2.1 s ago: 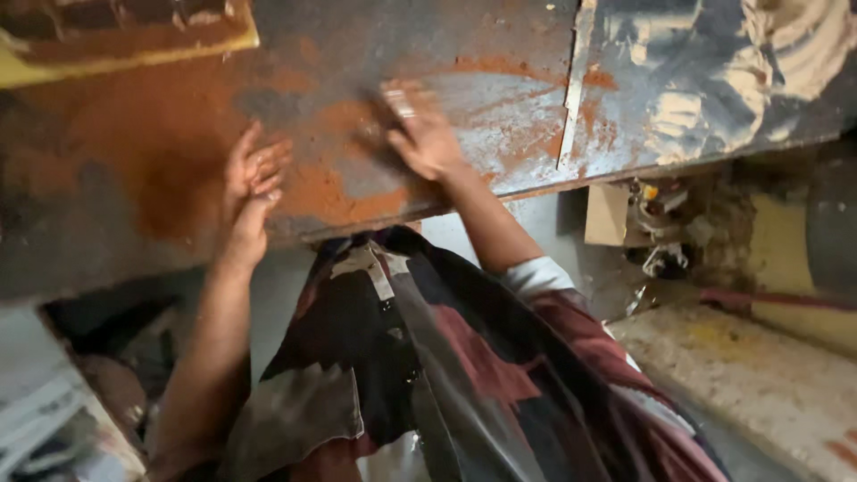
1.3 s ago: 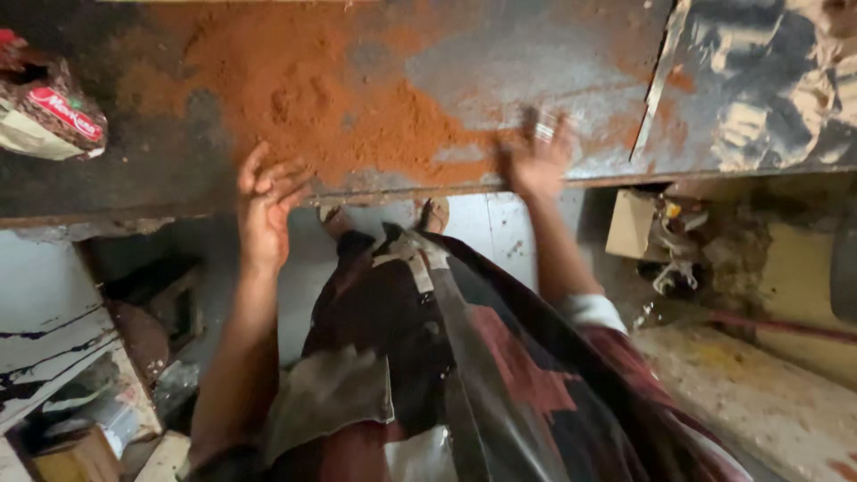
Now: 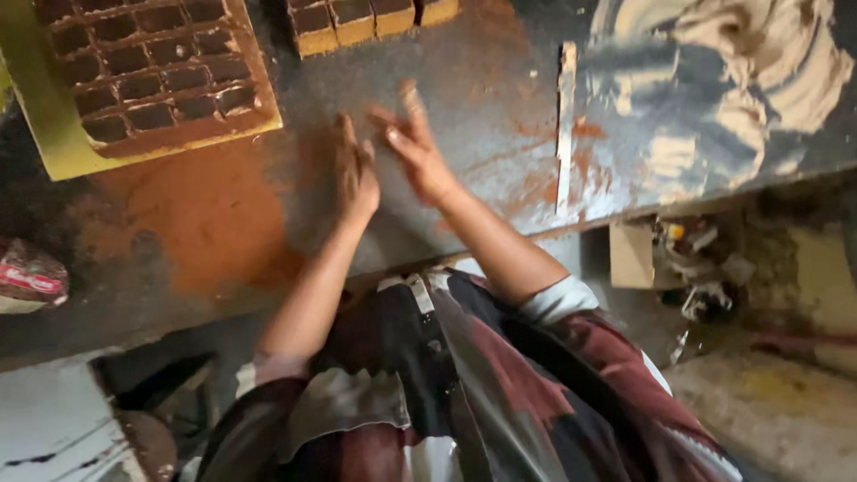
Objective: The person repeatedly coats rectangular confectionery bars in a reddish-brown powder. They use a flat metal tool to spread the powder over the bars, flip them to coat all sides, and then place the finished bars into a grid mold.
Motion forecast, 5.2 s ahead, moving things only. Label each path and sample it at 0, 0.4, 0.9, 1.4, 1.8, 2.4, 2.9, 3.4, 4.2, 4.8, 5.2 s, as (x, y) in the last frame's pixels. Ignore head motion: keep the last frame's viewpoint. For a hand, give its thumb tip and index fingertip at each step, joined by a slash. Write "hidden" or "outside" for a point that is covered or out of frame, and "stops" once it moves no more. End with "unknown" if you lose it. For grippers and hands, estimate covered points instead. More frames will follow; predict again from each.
row of chocolate-topped cake pieces: (378, 23) (378, 23) (391, 63) (416, 193) (429, 256) (463, 232) (463, 280) stops
metal palette knife: (565, 127) (565, 127) (565, 127) (565, 127) (565, 127) (579, 149) (564, 138) (613, 172) (697, 222) (590, 153) (677, 221)
left hand: (368, 145)/(344, 118) (302, 45)/(234, 12) (337, 109)/(300, 83) (366, 222)/(344, 197) (375, 265)/(337, 232) (453, 281)/(447, 224) (483, 260)/(469, 211) (538, 269)/(544, 245) (541, 283)/(540, 262) (538, 290)/(536, 269) (536, 281)/(533, 260)
right hand: (391, 140)/(409, 92) (423, 7)/outside (443, 41)/outside (480, 163)/(478, 100) (497, 227)/(509, 169) (577, 182)/(591, 144) (565, 183)/(583, 149) (627, 207)/(633, 178) (685, 252)/(691, 229) (600, 195)/(596, 168) (685, 263)/(693, 235)

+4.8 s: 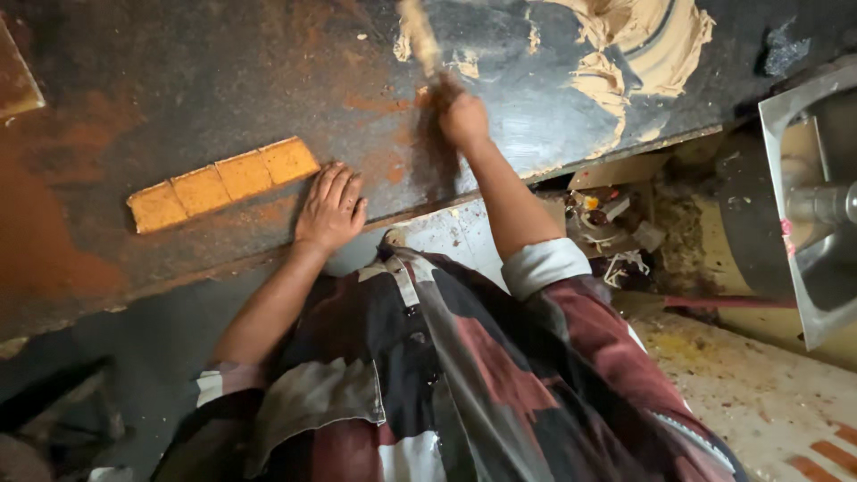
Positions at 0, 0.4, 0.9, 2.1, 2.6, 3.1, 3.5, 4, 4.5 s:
metal palette knife: (433, 64) (509, 133) (519, 208) (348, 160) (333, 174) (213, 201) (188, 218) (306, 169) (354, 181)
left hand: (361, 201)/(356, 177) (358, 192)/(351, 167) (361, 192)/(357, 167) (194, 193)/(169, 171) (201, 183)/(202, 163) (187, 177)/(206, 159) (155, 175)/(192, 158) (132, 176)/(164, 155) (134, 172)/(165, 156)
right hand: (445, 112)/(438, 81) (514, 176)/(520, 147) (515, 252)/(521, 244) (397, 208)/(389, 185) (371, 214)/(366, 189) (287, 243)/(271, 214) (268, 258)/(249, 228) (354, 213)/(350, 189) (386, 213)/(387, 208)

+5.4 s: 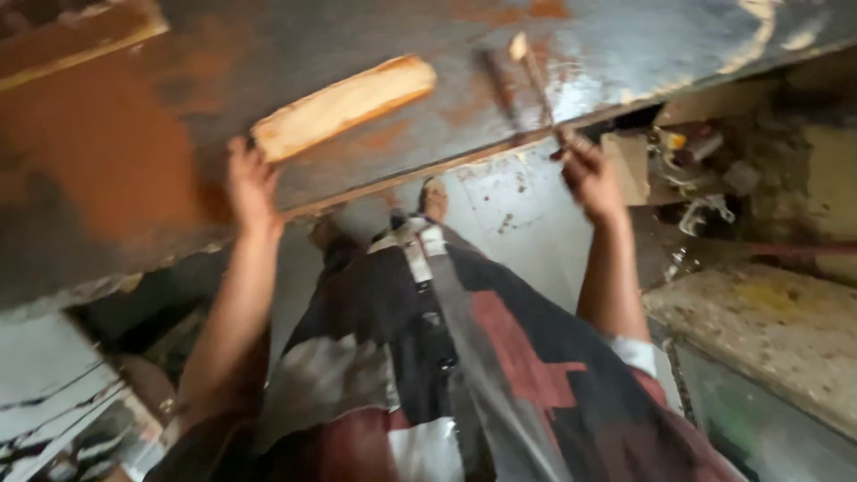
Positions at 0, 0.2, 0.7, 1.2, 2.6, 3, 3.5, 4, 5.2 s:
metal palette knife: (542, 96) (408, 152) (219, 228) (296, 172) (485, 54) (102, 154) stops
left hand: (233, 151)/(241, 139) (249, 151)/(258, 138) (255, 146)/(271, 131) (253, 151)/(269, 136) (137, 147)/(88, 138) (72, 198)/(57, 170) (73, 233)/(71, 205) (99, 172)/(96, 147) (208, 145)/(204, 138)
right hand: (568, 158)/(564, 139) (478, 186)/(477, 163) (392, 226)/(386, 208) (433, 173)/(423, 148) (528, 76)/(553, 52) (140, 211)/(119, 150) (197, 106)/(187, 92) (249, 144)/(246, 97) (350, 70)/(372, 33)

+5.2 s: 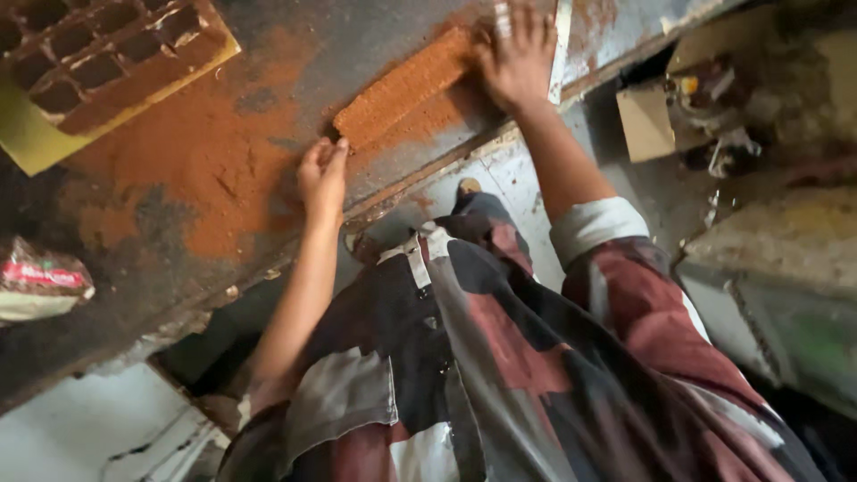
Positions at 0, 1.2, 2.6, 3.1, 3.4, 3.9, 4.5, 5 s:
row of chocolate-topped cake pieces: (406, 88) (368, 117) (404, 142) stops
metal palette knife: (561, 37) (561, 37) outside outside outside outside outside outside
left hand: (342, 143)/(331, 139) (332, 162)/(294, 148) (422, 130)/(383, 105) (484, 91)/(451, 58) (493, 89)/(462, 58) (481, 102)/(446, 73) (573, 70)/(558, 17) (595, 94)/(582, 46)
right hand: (475, 44)/(496, 1) (416, 117)/(428, 49) (665, 40)/(680, 6) (660, 45)/(644, 10) outside outside (721, 73)/(708, 50) (780, 126)/(781, 109)

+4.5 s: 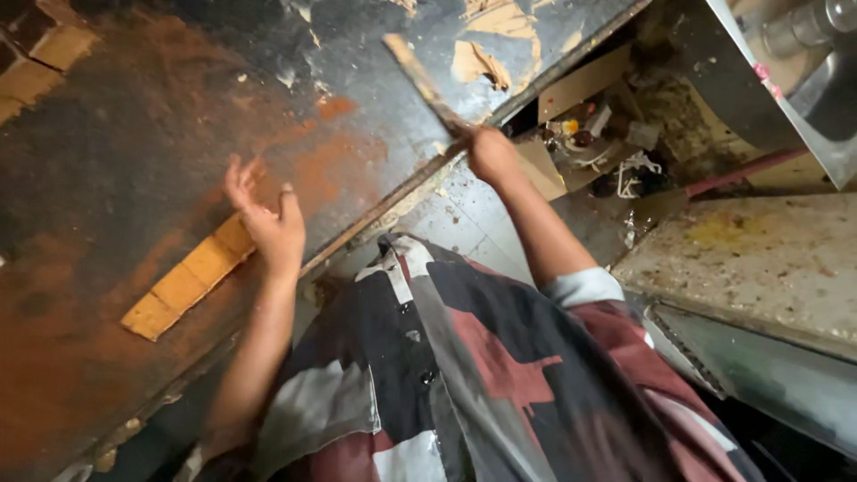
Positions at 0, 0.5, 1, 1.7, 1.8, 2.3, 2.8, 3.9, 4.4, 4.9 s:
metal palette knife: (431, 94) (498, 129) (397, 185) (251, 289) (219, 310) (243, 245) (223, 286) (271, 250) (313, 210) (287, 100)
left hand: (284, 188)/(234, 156) (315, 203)/(271, 172) (235, 272)/(173, 265) (172, 290)/(164, 269) (169, 286)/(165, 264) (163, 288)/(163, 266) (157, 293)/(158, 269) (160, 293)/(173, 263) (179, 291)/(185, 262) (109, 330)/(64, 341)
right hand: (471, 141)/(455, 122) (537, 175)/(536, 159) (470, 201)/(459, 191) (362, 284)/(347, 262) (345, 306)/(329, 285) (369, 233)/(361, 214) (347, 276)/(350, 272) (391, 254)/(374, 234) (404, 234)/(396, 222) (394, 117)/(397, 98)

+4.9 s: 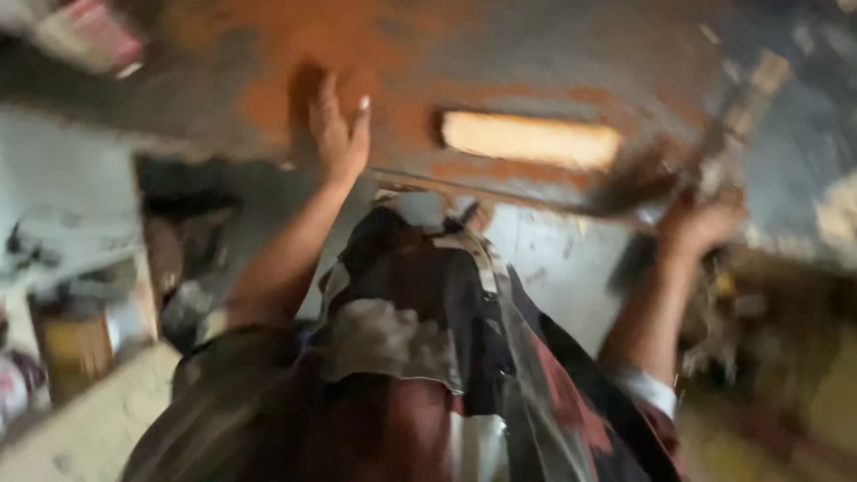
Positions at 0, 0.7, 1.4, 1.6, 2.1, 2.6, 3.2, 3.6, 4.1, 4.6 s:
row of chocolate-topped cake pieces: (530, 139) (530, 139) (530, 139) (530, 139) (530, 139) (466, 132) (473, 107) (486, 68) outside outside
metal palette knife: (737, 127) (633, 168) stops
left hand: (361, 104)/(328, 78) (250, 104)/(263, 77) (297, 93)/(308, 67) (301, 86)/(312, 61) (314, 81)/(327, 60) (394, 116)/(375, 92) (402, 55)/(387, 73) (439, 81)/(449, 54) outside outside
right hand: (691, 186)/(714, 178) (347, 49)/(337, 6) (476, 148)/(508, 117) (413, 157)/(434, 119) (393, 149)/(413, 101) (549, 141)/(595, 133) (542, 91)/(579, 63) (530, 89)/(522, 52) outside outside

